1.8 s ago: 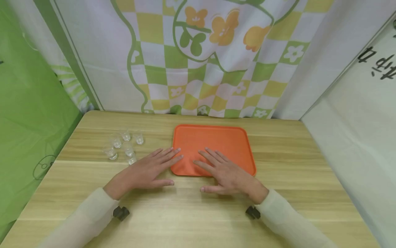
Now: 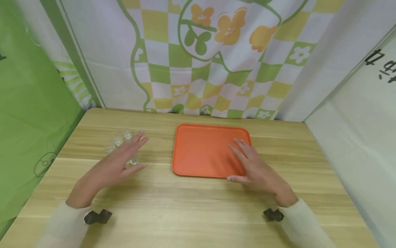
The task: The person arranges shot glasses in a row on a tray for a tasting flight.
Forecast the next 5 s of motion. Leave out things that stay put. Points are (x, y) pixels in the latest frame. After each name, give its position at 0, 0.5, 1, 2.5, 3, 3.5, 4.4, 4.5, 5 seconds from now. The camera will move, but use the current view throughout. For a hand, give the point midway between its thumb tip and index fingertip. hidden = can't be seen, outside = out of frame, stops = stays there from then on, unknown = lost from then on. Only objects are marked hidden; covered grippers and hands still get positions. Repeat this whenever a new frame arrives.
left hand: (150, 151) (129, 142) (117, 142) (114, 150) (114, 151) (114, 152) (117, 150) stops
right hand: (230, 161) (243, 160) (249, 160) stops

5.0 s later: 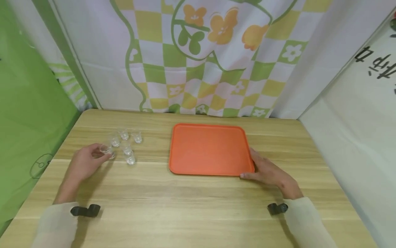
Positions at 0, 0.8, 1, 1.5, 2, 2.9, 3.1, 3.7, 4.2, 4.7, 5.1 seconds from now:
clear shot glass: (108, 152) (105, 150) (105, 147) (114, 140) (136, 139) (175, 141) (182, 145) (200, 148) (212, 145) (227, 141) (236, 141)
left hand: (114, 151) (113, 149) (113, 146) (121, 142) (143, 140) (180, 144) (187, 147) (204, 151) (216, 147) (231, 142) (240, 141)

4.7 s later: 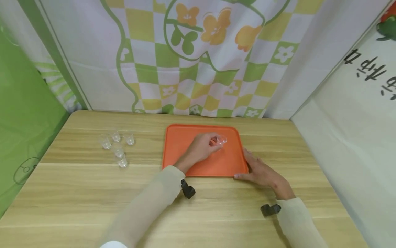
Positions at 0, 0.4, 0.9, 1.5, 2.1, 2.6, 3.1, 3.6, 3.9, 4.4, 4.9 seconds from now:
clear shot glass: (221, 142) (230, 142) stops
left hand: (225, 143) (234, 141) (236, 142) (236, 142) (236, 144) (236, 142) (235, 141) (230, 139) (226, 138) (219, 140) (208, 144)

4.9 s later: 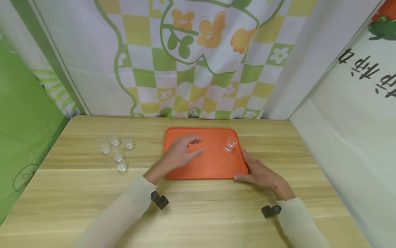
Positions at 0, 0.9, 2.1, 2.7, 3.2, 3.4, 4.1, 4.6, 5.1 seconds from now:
left hand: (206, 145) (172, 147) (132, 150) (128, 153) (128, 157) (127, 158) stops

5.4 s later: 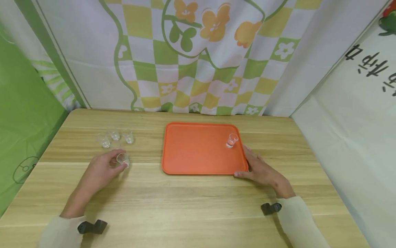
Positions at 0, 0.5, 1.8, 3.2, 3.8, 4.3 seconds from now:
clear shot glass: (123, 160) (124, 161) (134, 155) (164, 147) (178, 146) (192, 144)
left hand: (130, 158) (131, 160) (141, 156) (171, 148) (186, 148) (198, 147)

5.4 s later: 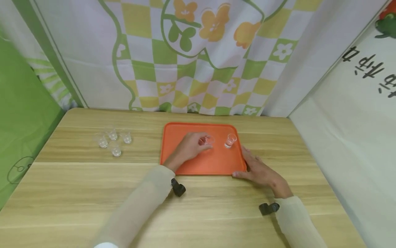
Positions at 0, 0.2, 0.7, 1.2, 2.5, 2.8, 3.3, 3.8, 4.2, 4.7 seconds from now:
clear shot glass: (209, 142) (211, 141) (218, 140) (221, 140) stops
left hand: (215, 142) (218, 141) (223, 140) (225, 141) (226, 141) (226, 141) (223, 141) (215, 142) (208, 143) (194, 145)

